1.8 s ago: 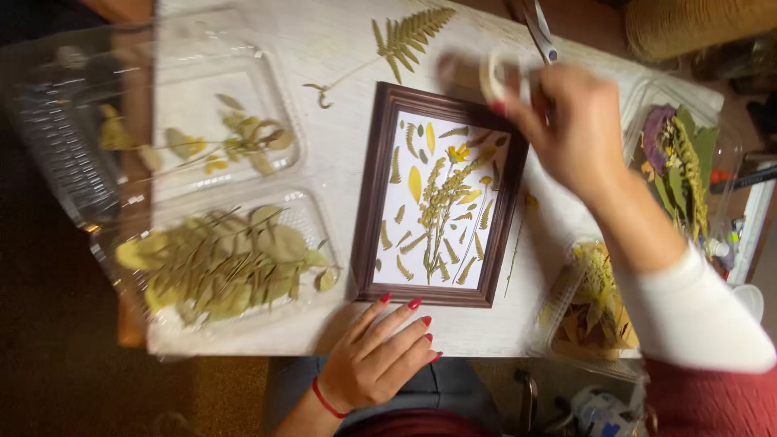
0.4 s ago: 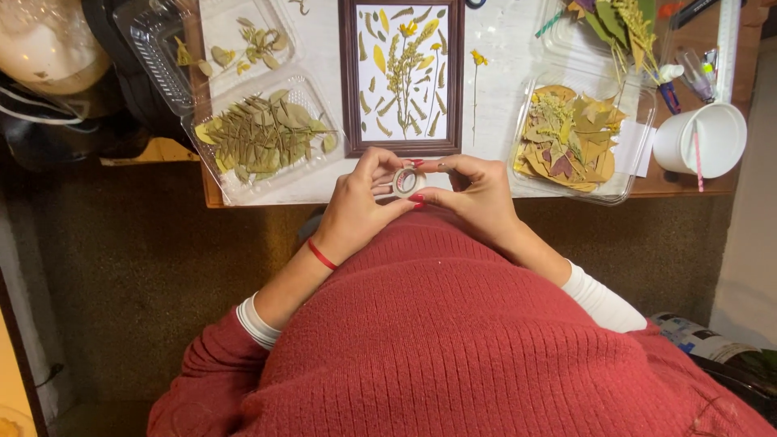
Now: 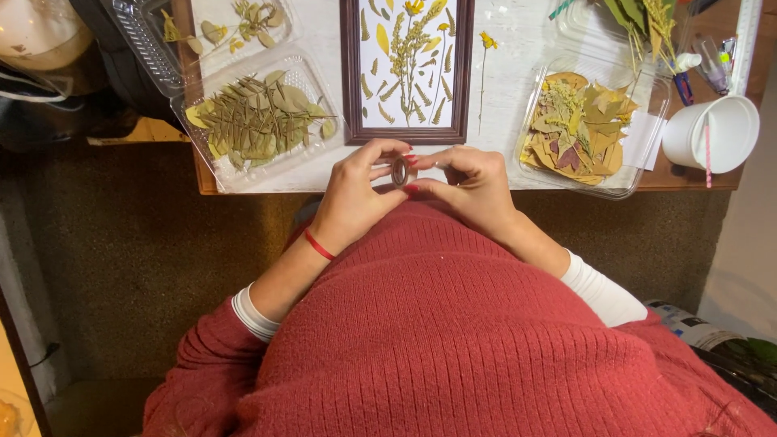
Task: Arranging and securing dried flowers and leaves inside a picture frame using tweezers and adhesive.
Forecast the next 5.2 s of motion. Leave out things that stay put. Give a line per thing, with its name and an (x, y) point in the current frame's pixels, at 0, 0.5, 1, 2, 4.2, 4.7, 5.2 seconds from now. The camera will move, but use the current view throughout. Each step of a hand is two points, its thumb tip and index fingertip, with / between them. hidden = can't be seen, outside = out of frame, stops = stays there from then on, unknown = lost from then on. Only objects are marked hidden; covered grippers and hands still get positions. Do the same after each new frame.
small white tape roll: (403, 172) (404, 164) (405, 165) (408, 169) (378, 163) (372, 156) (368, 157)
left hand: (409, 189)/(406, 148) (405, 179)/(403, 126) (408, 177)/(408, 138) (410, 179)/(411, 145) (385, 184)/(374, 144) (380, 179)/(367, 139) (377, 176)/(365, 141)
right hand: (416, 186)/(418, 162) (412, 180)/(415, 144) (412, 182)/(415, 150) (422, 155)/(422, 153) unknown

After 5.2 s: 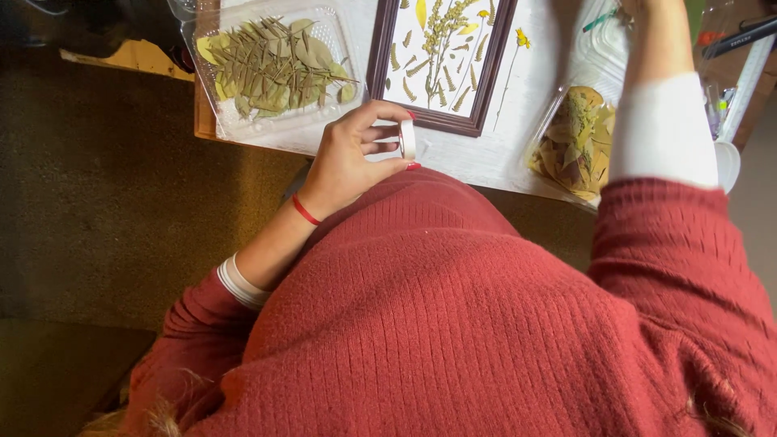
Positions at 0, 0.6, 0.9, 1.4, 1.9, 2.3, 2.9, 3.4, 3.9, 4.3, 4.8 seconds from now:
small white tape roll: (407, 140) (422, 152) (422, 156) (423, 157) (425, 156) (427, 153) outside outside outside stops
blue and black scissors: hidden (524, 140) (510, 144) (502, 144) (498, 142) (499, 140) outside outside outside outside outside
left hand: (411, 161)/(409, 124) (420, 173)/(429, 136) (421, 176)/(433, 138) (422, 177)/(434, 139) (422, 177)/(434, 137) (423, 175)/(433, 128) (494, 21)/outside outside outside outside outside

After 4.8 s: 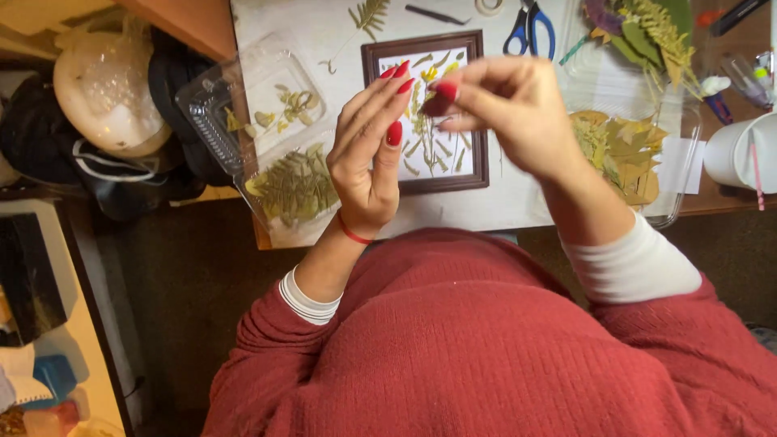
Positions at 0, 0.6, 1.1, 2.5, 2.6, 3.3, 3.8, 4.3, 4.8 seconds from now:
left hand: (395, 133)/(407, 95) (399, 163)/(412, 129) (395, 167)/(407, 132) (393, 167)/(403, 132) (391, 166)/(403, 132) (379, 160)/(401, 135) (372, 153)/(392, 135) (379, 155)/(394, 138) (375, 149)/(392, 139)
right hand: (458, 82)/(445, 79) (438, 135)/(420, 131) (437, 139)/(417, 133) (432, 135)/(413, 134) (431, 135)/(412, 135) (423, 135)/(408, 136) (423, 135)/(464, 122) (414, 131)/(449, 85) (415, 120)/(438, 74)

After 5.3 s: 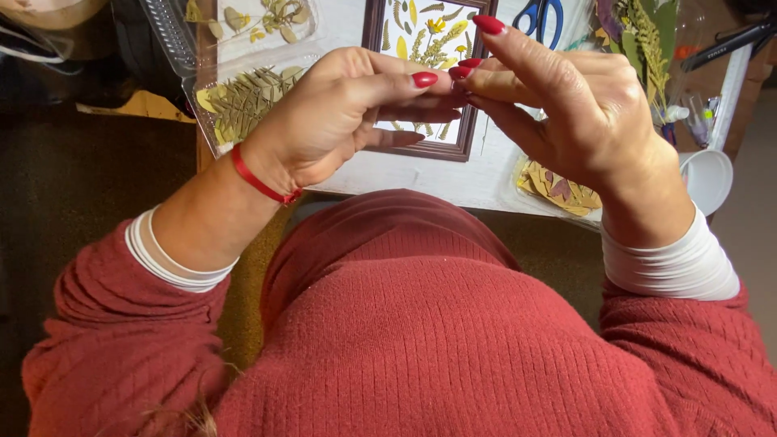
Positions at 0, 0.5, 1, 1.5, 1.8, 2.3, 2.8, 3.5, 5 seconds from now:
left hand: (419, 78)/(447, 87) (417, 79)/(442, 92) (412, 82)/(438, 93) (417, 92)/(437, 96) (414, 82)/(436, 85) (437, 94)/(469, 55) (452, 99)/(484, 62) (445, 104)/(474, 66) (436, 104)/(463, 65)
right hand: (483, 91)/(505, 31) (470, 94)/(484, 44) (461, 95)/(478, 60) (453, 100)/(492, 87) (450, 96)/(479, 72) (498, 75)/(514, 33) (506, 77)/(509, 35) (502, 74)/(540, 58) (495, 72)/(548, 72)

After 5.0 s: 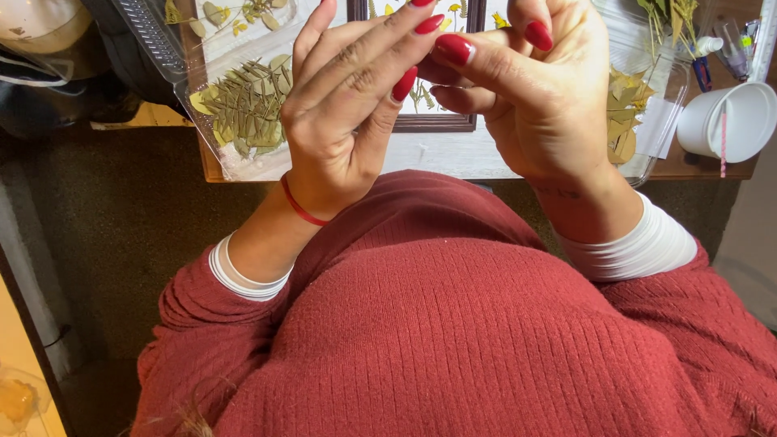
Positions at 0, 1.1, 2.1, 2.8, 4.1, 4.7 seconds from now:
right hand: (464, 36)/(525, 27) (464, 40)/(520, 37) (466, 36)/(528, 32) (462, 37)/(524, 35) (458, 40)/(519, 50) (456, 40)/(517, 47)

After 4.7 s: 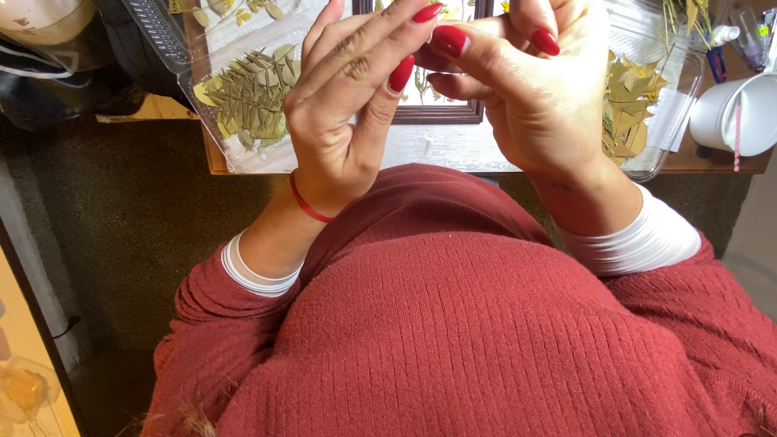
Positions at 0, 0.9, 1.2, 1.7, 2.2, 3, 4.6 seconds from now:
left hand: (398, 73)/(421, 25) (399, 68)/(418, 20) (401, 68)/(418, 20) (393, 64)/(416, 28) (391, 49)/(412, 20) (391, 93)/(394, 61) (301, 44)/(372, 37)
right hand: (463, 31)/(526, 37) (458, 29)/(523, 35) (459, 25)/(522, 37) (457, 22)/(525, 33) (474, 24)/(535, 32) (537, 7)/outside outside

